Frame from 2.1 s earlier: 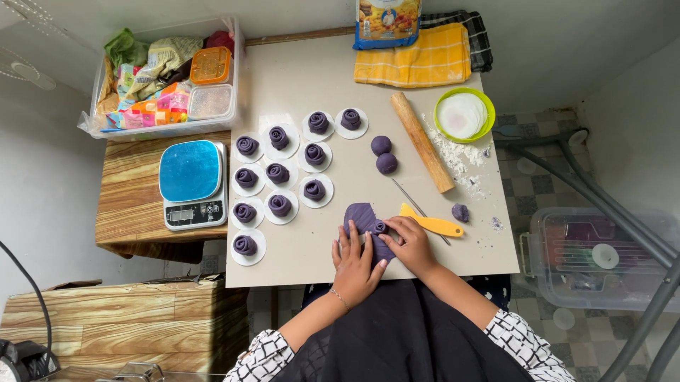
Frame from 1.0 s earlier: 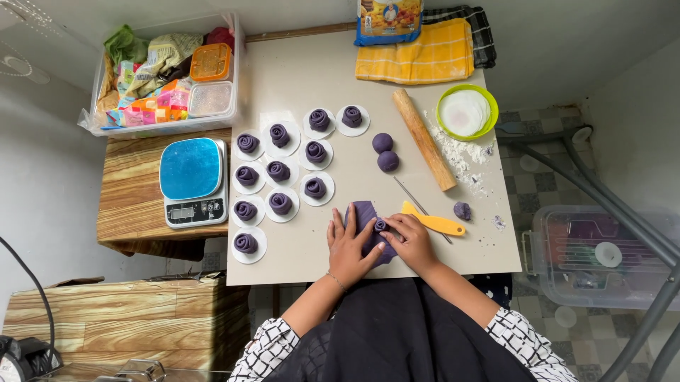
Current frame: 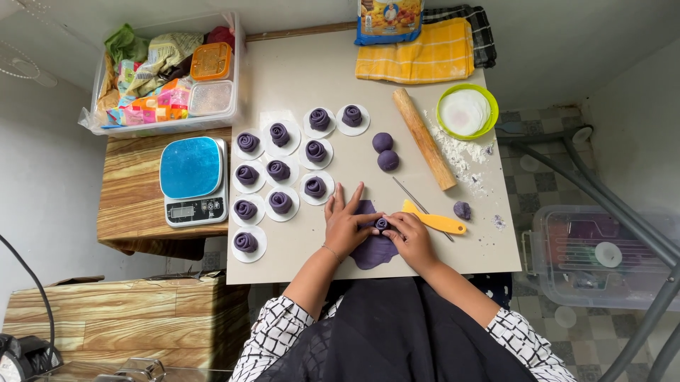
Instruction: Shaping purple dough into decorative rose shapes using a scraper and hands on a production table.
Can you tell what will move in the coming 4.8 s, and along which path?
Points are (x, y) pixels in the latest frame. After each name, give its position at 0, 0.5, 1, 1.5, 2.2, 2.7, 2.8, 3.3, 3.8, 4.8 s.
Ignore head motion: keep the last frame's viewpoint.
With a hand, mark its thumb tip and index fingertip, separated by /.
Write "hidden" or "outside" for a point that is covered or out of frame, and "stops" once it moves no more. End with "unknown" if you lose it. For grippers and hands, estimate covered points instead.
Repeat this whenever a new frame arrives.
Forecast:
yellow plastic scraper: (433, 221) (433, 221) (433, 221) (433, 221) (426, 219) (428, 216) (427, 215) (423, 222) (441, 218) (420, 258)
left hand: (378, 233)/(381, 214) (379, 232)/(382, 215) (380, 232)/(382, 215) (374, 234)/(373, 217) (374, 230)/(374, 218) (364, 245)/(353, 218) (367, 244)/(352, 216) (370, 245)/(353, 214) (362, 244)/(349, 217) (349, 249)/(336, 222)
right hand: (383, 230)/(383, 217) (384, 229)/(385, 220) (383, 228)/(385, 221) (391, 226)/(394, 217) (421, 224)/(428, 214) (428, 219)/(433, 214) (428, 219)/(434, 217) (424, 222)/(428, 224) (442, 223)/(446, 217) (433, 262)/(432, 254)

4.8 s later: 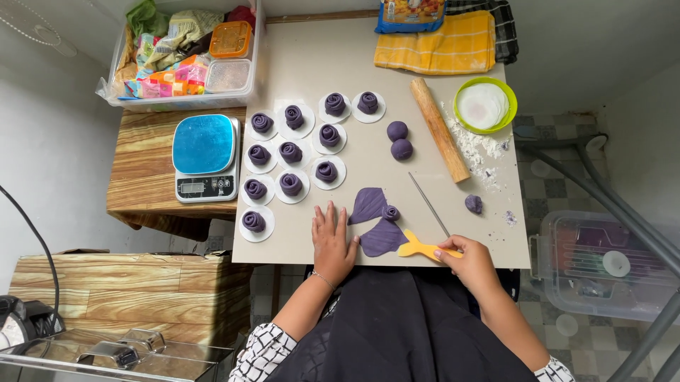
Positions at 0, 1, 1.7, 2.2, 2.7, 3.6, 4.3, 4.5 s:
yellow plastic scraper: (427, 249) (409, 252) (408, 256) (445, 250) (443, 212) stops
thin metal rod: (430, 207) (430, 207) (430, 207) (430, 207) (454, 187) (452, 193) stops
left hand: (355, 237)/(345, 208) (376, 256)/(354, 208) (374, 258)/(362, 212) (372, 249)/(379, 219) (375, 231)/(381, 228) (380, 238)/(390, 228) (391, 241)/(372, 225) (391, 238)/(379, 218)
right hand: (440, 255)/(439, 247) (405, 252)/(405, 246) (402, 255)/(403, 249) (456, 253)/(457, 249) (442, 219)/(453, 211) (411, 233)/(402, 227) (411, 226)/(405, 219) (407, 225)/(408, 217)

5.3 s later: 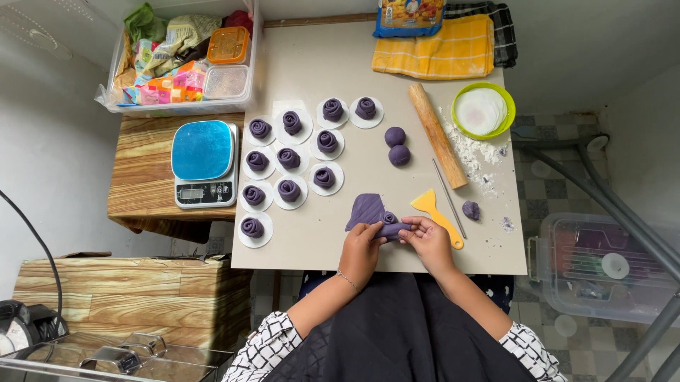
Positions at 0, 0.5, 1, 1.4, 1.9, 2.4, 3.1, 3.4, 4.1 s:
left hand: (383, 238)/(381, 224) (390, 242)/(384, 230) (391, 250)/(385, 235) (387, 250)/(383, 237) (385, 245)/(384, 234) (379, 233)/(376, 230) (375, 235)/(374, 228) (379, 231)/(373, 226) (379, 231)/(374, 226)
right hand: (400, 232)/(403, 220) (402, 230)/(401, 220) (396, 243)/(400, 228) (398, 242)/(399, 232) (398, 232)/(399, 229) (397, 219)/(399, 220) (400, 213)/(398, 213) (397, 215)/(401, 213) (381, 230)/(385, 210)

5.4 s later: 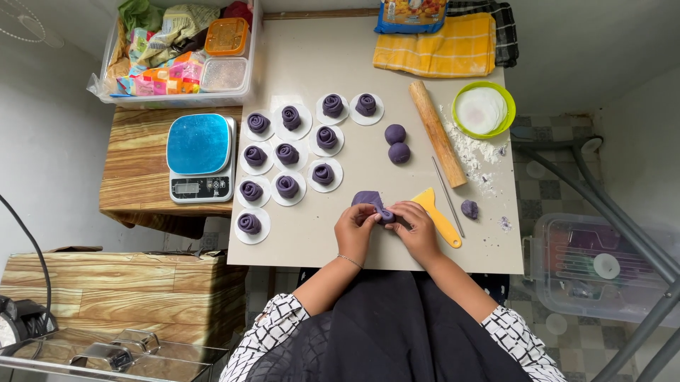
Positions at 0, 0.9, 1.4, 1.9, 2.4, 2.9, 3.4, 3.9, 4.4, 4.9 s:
left hand: (379, 215)/(372, 209) (387, 225)/(386, 198) (383, 223)/(378, 204) (374, 220)/(374, 203) (381, 222)/(380, 200) (383, 223)/(380, 201) (383, 224)/(380, 202) (388, 224)/(386, 207) (384, 225)/(382, 210) (381, 223)/(378, 214)
right hand: (384, 224)/(388, 211) (390, 222)/(392, 200) (388, 223)/(393, 207) (389, 226)/(395, 208) (389, 227)/(393, 207) (386, 227)/(395, 201) (385, 228)/(398, 201) (391, 225)/(391, 207) (389, 223)/(392, 211) (391, 224)/(395, 213)

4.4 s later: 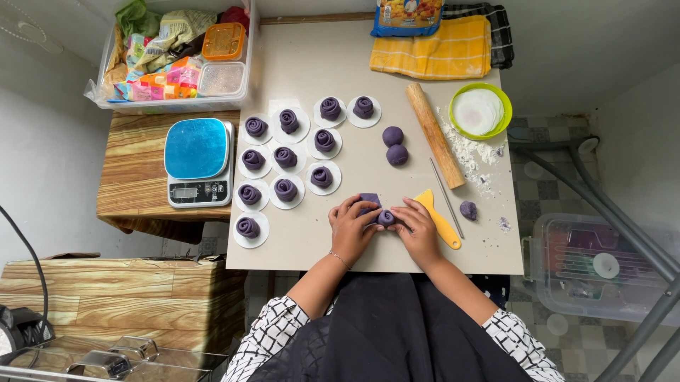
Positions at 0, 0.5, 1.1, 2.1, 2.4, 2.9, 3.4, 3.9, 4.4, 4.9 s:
left hand: (382, 226)/(380, 212) (380, 224)/(376, 216) (380, 223)/(376, 212) (384, 228)/(382, 207) (384, 228)/(382, 210) (383, 227)/(378, 215) (383, 229)/(378, 215) (382, 227)/(379, 214) (379, 224)/(378, 210) (355, 240)/(348, 217)
right hand: (388, 224)/(391, 212) (389, 225)/(394, 215) (385, 226)/(394, 204) (389, 225)/(391, 211) (389, 225)/(390, 208) (390, 225)/(392, 213) (389, 225)/(392, 213) (388, 225)/(392, 212) (393, 223)/(395, 213) (431, 223)/(441, 219)

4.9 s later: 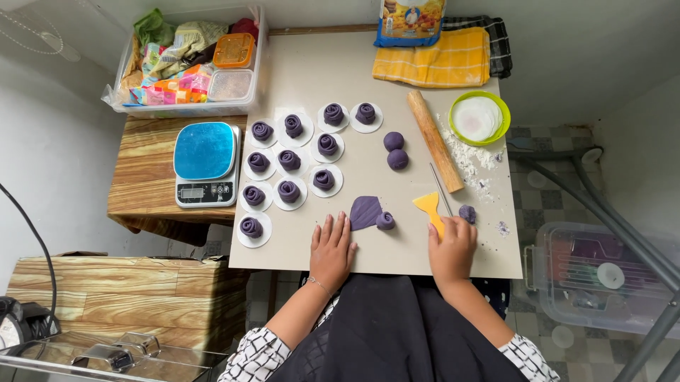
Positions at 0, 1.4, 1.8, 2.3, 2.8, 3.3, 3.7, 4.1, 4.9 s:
yellow plastic scraper: (437, 221) (417, 174) (395, 167) (384, 171) (373, 171) (364, 178) (359, 185) (352, 190) (343, 205)
left hand: (355, 242)/(349, 219) (352, 231)/(326, 210) (351, 229)/(324, 208) (351, 228)/(323, 207) (351, 228)/(323, 207) (355, 229)/(324, 207) stops
right hand: (430, 226)/(440, 223) (428, 163)/(431, 166) (399, 151)/(404, 152) (386, 154)/(389, 153) (369, 156)/(373, 154) (358, 163)/(361, 160) (353, 173)/(356, 170) (345, 182)/(350, 177) (333, 192)/(338, 187)

